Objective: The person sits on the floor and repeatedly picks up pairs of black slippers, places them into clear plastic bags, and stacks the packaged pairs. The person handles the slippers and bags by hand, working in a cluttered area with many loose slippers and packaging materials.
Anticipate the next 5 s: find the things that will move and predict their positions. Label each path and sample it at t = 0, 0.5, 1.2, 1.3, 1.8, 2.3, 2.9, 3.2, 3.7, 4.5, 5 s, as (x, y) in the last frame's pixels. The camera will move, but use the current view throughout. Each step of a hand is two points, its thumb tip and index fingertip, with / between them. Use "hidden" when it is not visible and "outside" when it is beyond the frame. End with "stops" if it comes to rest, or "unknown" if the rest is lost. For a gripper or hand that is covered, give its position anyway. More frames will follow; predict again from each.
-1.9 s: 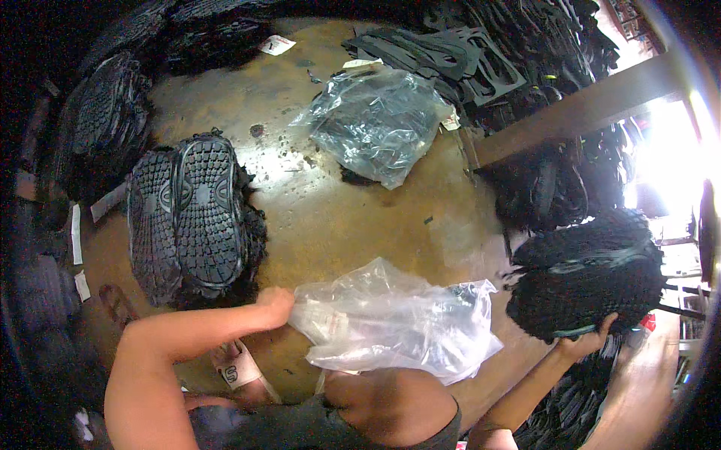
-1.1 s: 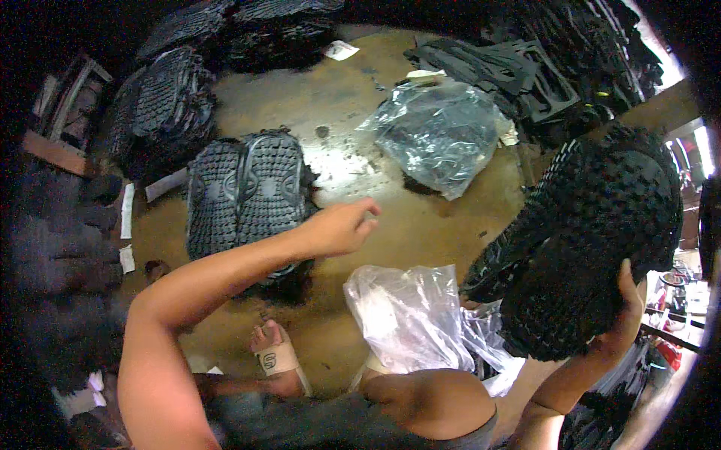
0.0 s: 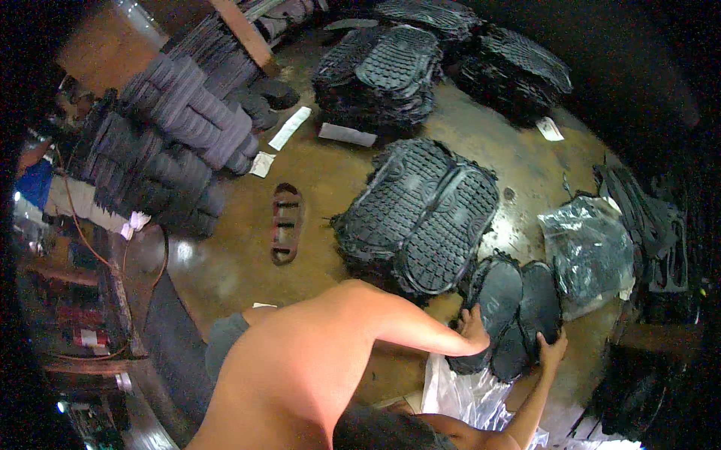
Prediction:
joined pair of black soles: (513, 315) (535, 319) (557, 262) (566, 239) (445, 215) (465, 219) (465, 219) (465, 219) hidden hidden hidden
joined pair of black soles: (531, 323) (531, 323) (531, 323) (531, 323) (531, 323) (501, 318) (534, 313) (548, 286) (447, 220) (446, 213) (446, 213)
joined pair of black soles: hidden hidden hidden hidden hidden hidden (538, 318) (538, 318) (538, 318) (504, 317) (529, 266)
left hand: (481, 334)/(475, 305) (522, 304)/(522, 306) (506, 281)/(521, 264) (481, 243)/(499, 216) (388, 190)/(382, 168) (470, 269)/(489, 236) (496, 299)/(500, 293) (525, 300)/(552, 284) (389, 177)/(376, 156) (523, 308)/(512, 280) (530, 279)/(554, 258)
right hand: (538, 336)/(562, 328) (505, 355)/(520, 339) (500, 283)/(475, 268) (507, 282)/(480, 259) (459, 265)/(481, 252) (519, 341)/(534, 346) (516, 344)/(512, 335) (527, 316)/(496, 298) (484, 263)/(501, 253) (490, 342)/(500, 336) (523, 308)/(501, 292)

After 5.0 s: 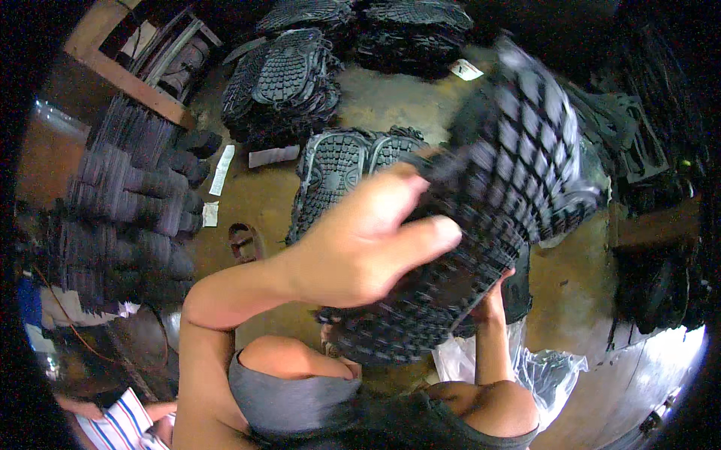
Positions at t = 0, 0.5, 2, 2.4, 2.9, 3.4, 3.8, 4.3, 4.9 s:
joined pair of black soles: (473, 214) (362, 201) hidden hidden hidden hidden hidden hidden hidden
joined pair of black soles: (513, 295) (513, 295) (355, 195) (351, 198) (347, 200) (388, 200) stops
clear plastic bag of black soles: (569, 182) (569, 182) (545, 175) (555, 175) (552, 282) (561, 300) (556, 306) (562, 302) (545, 292)
joined pairs of black treaded soles: hidden hidden hidden hidden (535, 258) (538, 279) (539, 275) (566, 256) (522, 227)
left hand: (446, 235)/(475, 199) (304, 185)/(298, 166) (295, 166)/(296, 156) (300, 176)/(302, 168) (295, 175)/(287, 166) (445, 221)/(452, 193) (512, 283)/(503, 259) (542, 266)/(547, 242) (511, 226)/(507, 216)
right hand: (497, 253)/(469, 246) (446, 234)/(464, 221) (544, 227)/(559, 214) (576, 242)/(579, 233) (562, 368)/(565, 362) (548, 310)/(567, 302) (572, 324)/(579, 320) (565, 323)/(576, 313) (517, 333)/(538, 338)

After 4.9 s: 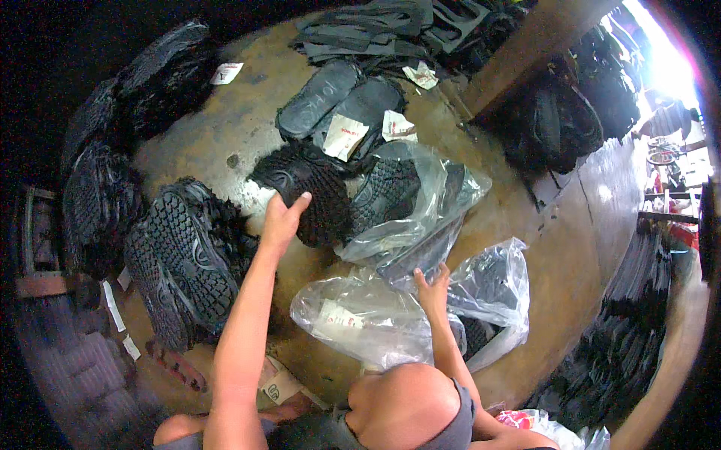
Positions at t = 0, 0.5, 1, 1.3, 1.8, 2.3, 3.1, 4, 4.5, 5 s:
clear plastic bag of black soles: (417, 214) (440, 213) (431, 218) (438, 173) stops
joined pairs of black treaded soles: (310, 191) (395, 212) (329, 188) (425, 185) (404, 237) (400, 240) (125, 276) (176, 274) stops
left hand: (313, 193)/(310, 184) (413, 233)/(394, 229) (310, 193)/(314, 192) (381, 272)/(370, 250) (409, 321)/(409, 283) (414, 320)/(412, 281) (94, 335)/(80, 288) (161, 289)/(153, 275) (171, 282)/(145, 272) (168, 284)/(144, 273)
right hand: (420, 268)/(447, 256) (432, 278)/(447, 266) (473, 273)/(479, 264) (451, 230)/(421, 214) (440, 240)/(400, 227) (445, 233)/(400, 222) (307, 191)/(298, 186) (219, 234)/(227, 200) (226, 235)/(232, 199) (225, 237)/(228, 199)

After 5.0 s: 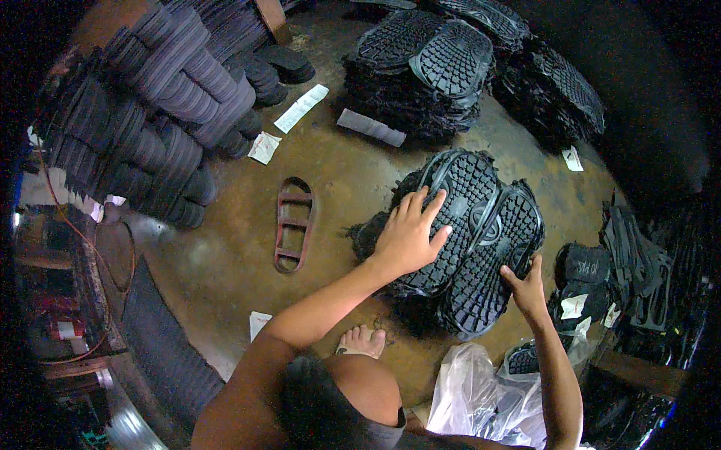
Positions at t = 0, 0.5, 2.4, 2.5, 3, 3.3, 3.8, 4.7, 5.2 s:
joined pairs of black treaded soles: (475, 242) (472, 240) (470, 245) (470, 245) (472, 248) (472, 243) (473, 235) (492, 251) (463, 208)
stack of black rubber soles: (437, 264) (437, 264) (437, 264) (437, 264) (437, 264) (437, 264) (437, 264) (437, 264) (457, 236)
left hand: (446, 229)/(441, 190) (445, 229)/(441, 191) (440, 226)/(438, 189) (440, 226)/(437, 189) (439, 225)/(435, 190) (435, 223)/(434, 187) (425, 211)/(427, 182) (396, 188)/(386, 167) (381, 175)/(378, 187)
right hand: (503, 269)/(524, 250) (501, 268)/(524, 251) (498, 267)/(522, 254) (498, 267)/(522, 253) (493, 266)/(522, 251) (491, 264)/(520, 251) (493, 220)/(512, 202) (530, 304)/(519, 310) (462, 276)/(491, 277)

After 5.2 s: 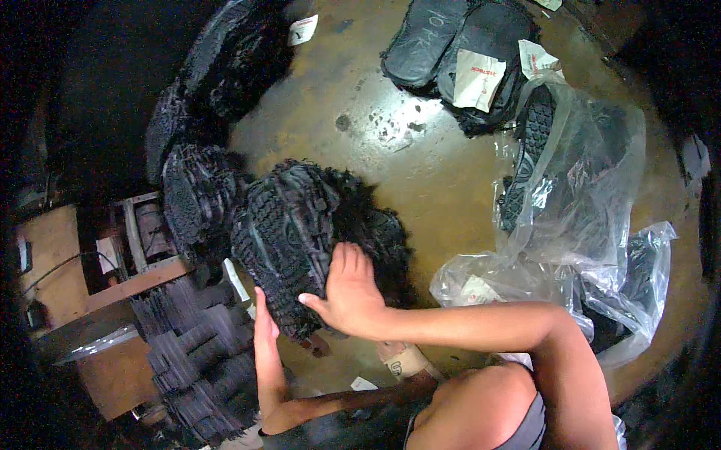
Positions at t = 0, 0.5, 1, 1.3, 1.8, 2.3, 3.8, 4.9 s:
joined pairs of black treaded soles: (270, 253) (278, 259) (267, 257) (244, 247) (266, 267) (293, 264) (287, 268) (274, 272)
stack of black rubber soles: (321, 236) (322, 244) (311, 241) (285, 244) (307, 243) (306, 263) stops
left hand: (255, 287)/(275, 279) (254, 292)/(270, 286) (254, 289)/(270, 281) (261, 296)/(276, 289) (272, 300)/(283, 293) (260, 300)/(230, 292) (325, 318)/(317, 314) (269, 324)/(244, 309)
right hand: (305, 296)/(342, 244) (318, 289)/(347, 253) (292, 281)/(326, 254) (257, 316)/(286, 277) (295, 294)/(326, 254) (363, 310)/(364, 284) (351, 312)/(355, 297) (348, 300)/(336, 275)

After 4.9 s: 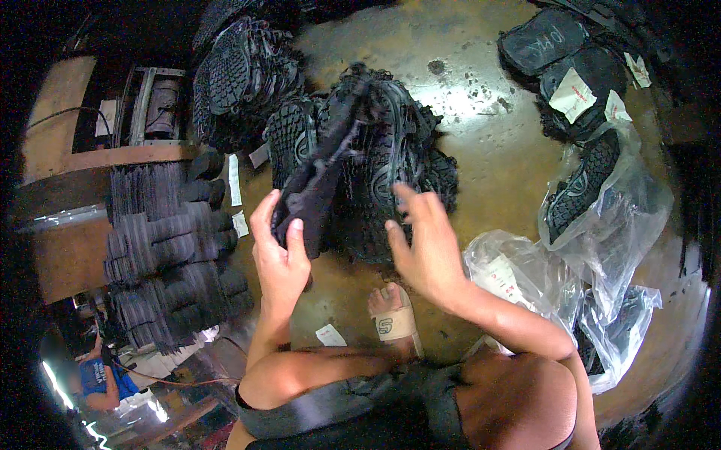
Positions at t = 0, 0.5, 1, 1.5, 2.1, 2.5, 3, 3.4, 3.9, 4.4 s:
joined pairs of black treaded soles: (315, 169) (320, 168) (329, 172) (272, 154) (314, 157) (289, 153) (301, 152) (307, 155) (309, 155) (294, 153)
left hand: (293, 221)/(271, 192) (308, 230)/(316, 204) (339, 239)/(323, 206) (276, 225)/(255, 207) (320, 232)/(290, 206) (296, 223)/(270, 205) (304, 226)/(279, 205) (308, 228)/(284, 207) (320, 228)/(291, 218) (303, 225)/(273, 206)
right hand: (400, 223)/(400, 193) (388, 219)/(400, 211) (361, 216)/(370, 218) (397, 215)/(416, 197) (336, 229)/(333, 213) (397, 203)/(403, 199) (377, 205)/(387, 201) (397, 199)/(406, 202) (347, 202)/(346, 188) (396, 200)/(412, 196)

